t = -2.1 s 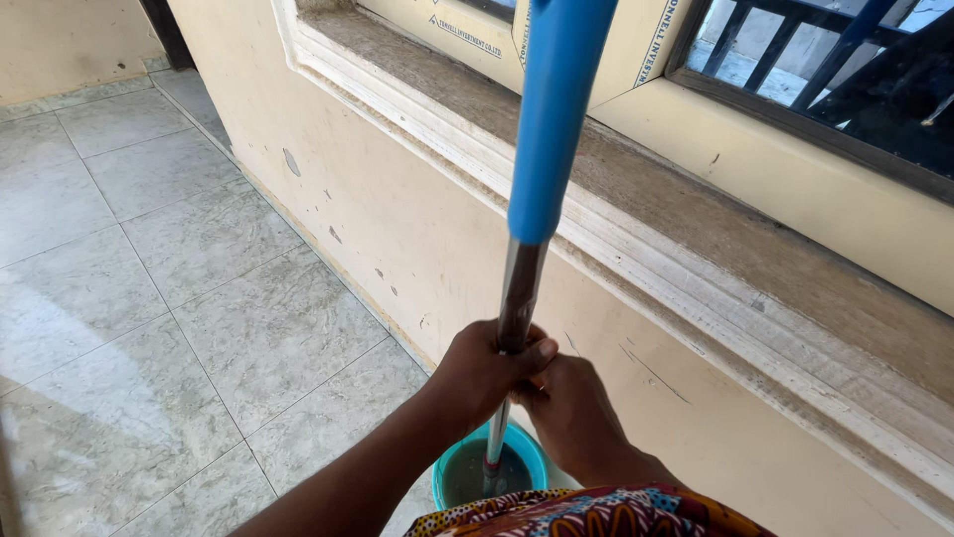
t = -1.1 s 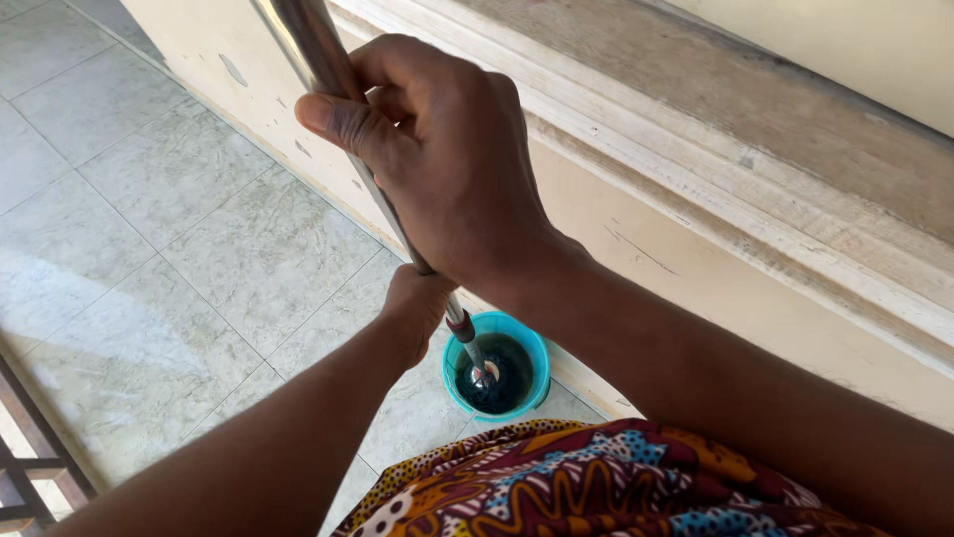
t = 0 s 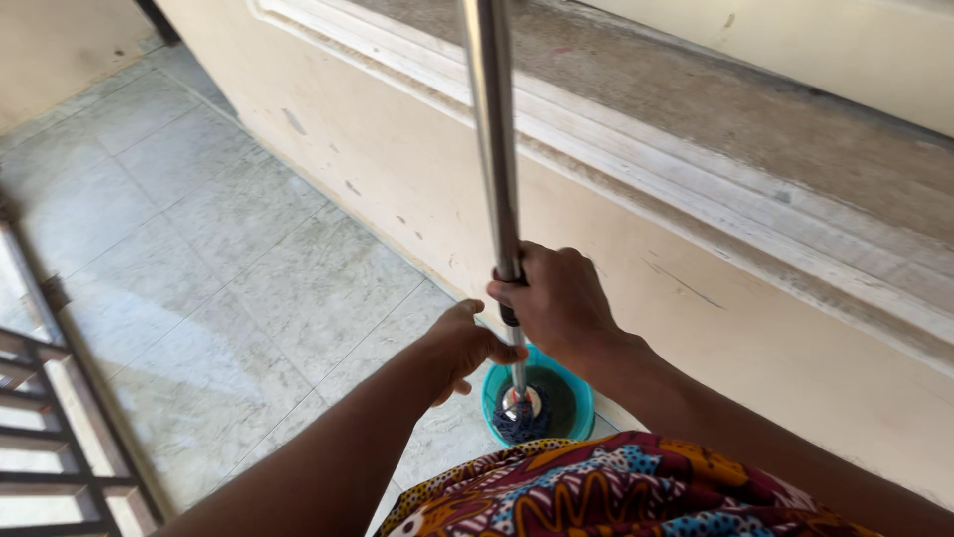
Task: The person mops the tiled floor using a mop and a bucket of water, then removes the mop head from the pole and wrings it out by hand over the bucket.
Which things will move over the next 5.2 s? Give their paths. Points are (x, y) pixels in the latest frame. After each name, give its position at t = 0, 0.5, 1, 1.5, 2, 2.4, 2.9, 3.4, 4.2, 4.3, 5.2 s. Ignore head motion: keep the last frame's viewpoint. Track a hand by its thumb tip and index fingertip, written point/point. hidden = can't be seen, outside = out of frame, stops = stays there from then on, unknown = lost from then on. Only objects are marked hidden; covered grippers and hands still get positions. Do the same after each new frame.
string mop with metal pole: (508, 261) (503, 233) (517, 224) (545, 263) (561, 249) (544, 256) (529, 236) (513, 225) (495, 224) (500, 217) (505, 210)
left hand: (527, 357)/(478, 304) (546, 273)/(513, 306) (574, 194)/(544, 241) (611, 142)/(573, 198) (623, 143)/(574, 164) (513, 329)/(493, 279) (564, 302)/(550, 293) (560, 300)/(545, 296) (538, 244)/(530, 242) (540, 231)/(535, 231) (542, 316)/(510, 185)
right hand: (492, 286)/(507, 285) (497, 212)/(510, 147) (506, 327)/(509, 299) (528, 344)/(539, 332) (539, 313)/(546, 314) (530, 296)/(538, 293) (516, 266)/(534, 259) (503, 258)/(521, 247) (538, 330)/(572, 230) (518, 342)/(580, 220) (518, 290)/(534, 225)

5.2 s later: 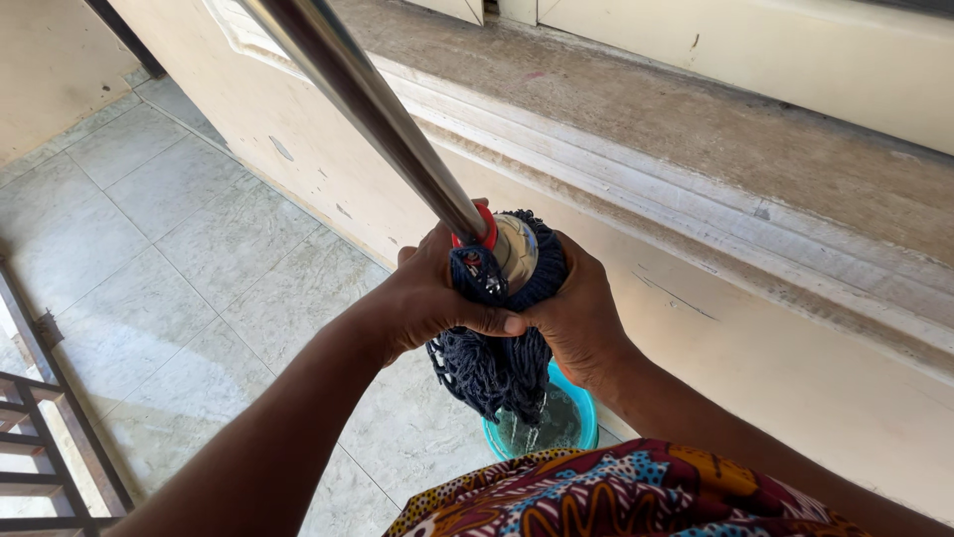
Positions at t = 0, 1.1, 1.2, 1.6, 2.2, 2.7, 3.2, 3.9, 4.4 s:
string mop with metal pole: (477, 231) (524, 191) (531, 186) (544, 181) (535, 178) (526, 184) (512, 188) (471, 214) (470, 219)
loose dark blue yarn strand: hidden (492, 220) (494, 213) (420, 337) hidden hidden hidden hidden hidden
left hand: (521, 340)/(481, 204) (483, 242)/(485, 228) (481, 240)/(485, 225) (389, 323)/(401, 324) (543, 292)/(492, 203) (552, 300)/(503, 197) (484, 384)/(463, 266) (519, 298)/(536, 252) (523, 294)/(548, 238)
right hand: (496, 314)/(508, 244) (543, 268)/(550, 198) (544, 263)/(552, 194) (558, 254)/(567, 196) (554, 247)/(567, 174) (551, 260)/(561, 185) (547, 254)/(558, 187) (519, 277)/(530, 196) (508, 273)/(538, 180)

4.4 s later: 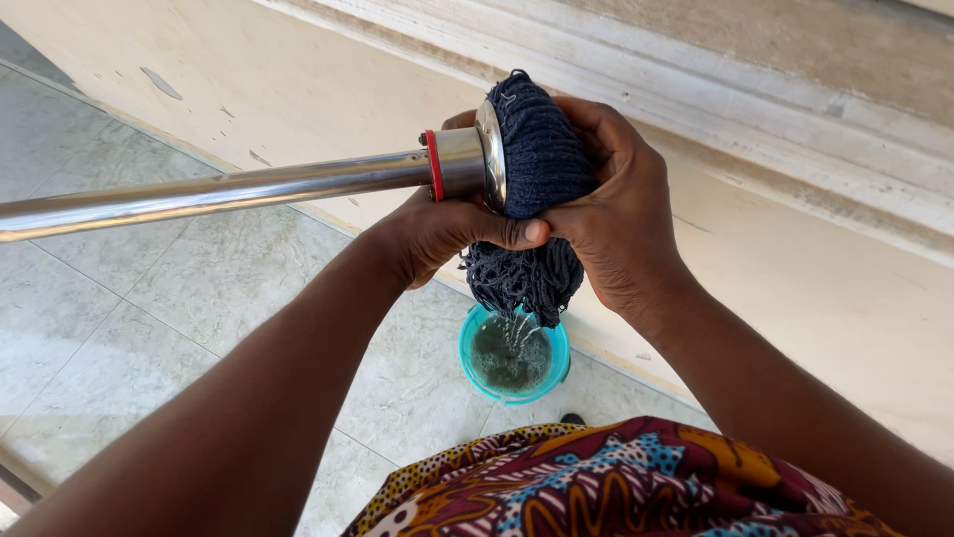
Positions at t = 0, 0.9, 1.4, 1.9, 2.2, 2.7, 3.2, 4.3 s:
string mop with metal pole: (465, 161) (451, 170) (478, 139) (495, 116) (511, 124) (502, 130) (504, 94) (560, 89)
left hand: (541, 240)/(548, 177) (538, 198)/(552, 183) (578, 227)/(586, 190) (626, 190)/(601, 154) (645, 186)/(610, 131) (596, 207)/(590, 167) (570, 208)/(582, 178) (699, 182)/(670, 133)
right hand: (516, 219)/(541, 109) (490, 263)/(625, 150) (543, 263)/(545, 203) (530, 254)/(604, 144) (495, 246)/(673, 172) (502, 237)/(571, 176) (543, 235)/(553, 176) (525, 224)/(671, 163)

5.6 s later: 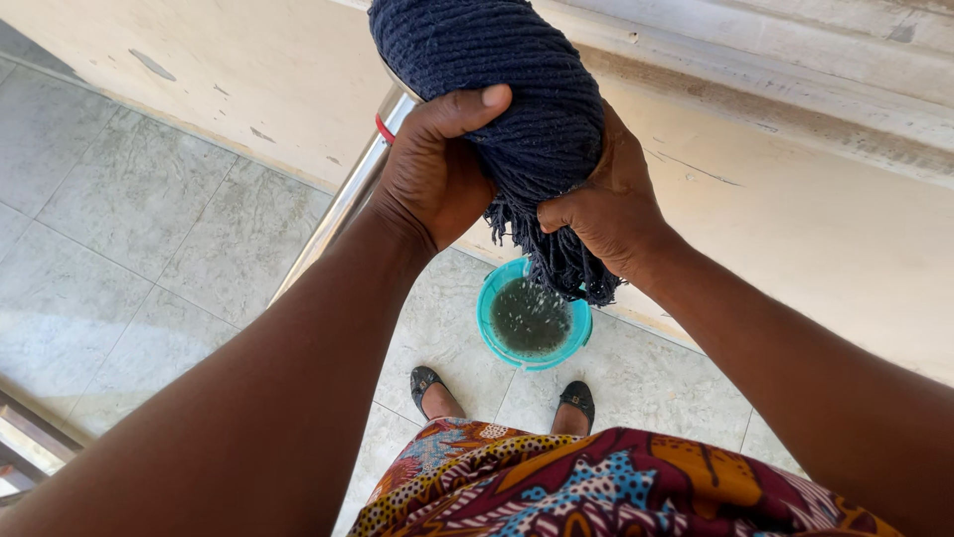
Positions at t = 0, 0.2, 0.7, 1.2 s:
string mop with metal pole: (432, 90) (441, 119) (444, 140) (430, 136)
left hand: (497, 94)/(523, 67) (501, 126)/(539, 116) (544, 182)/(547, 153) (517, 147)/(533, 137)
right hand: (544, 221)/(546, 98) (534, 233)/(548, 145) (542, 238)/(524, 157) (559, 257)/(570, 166)

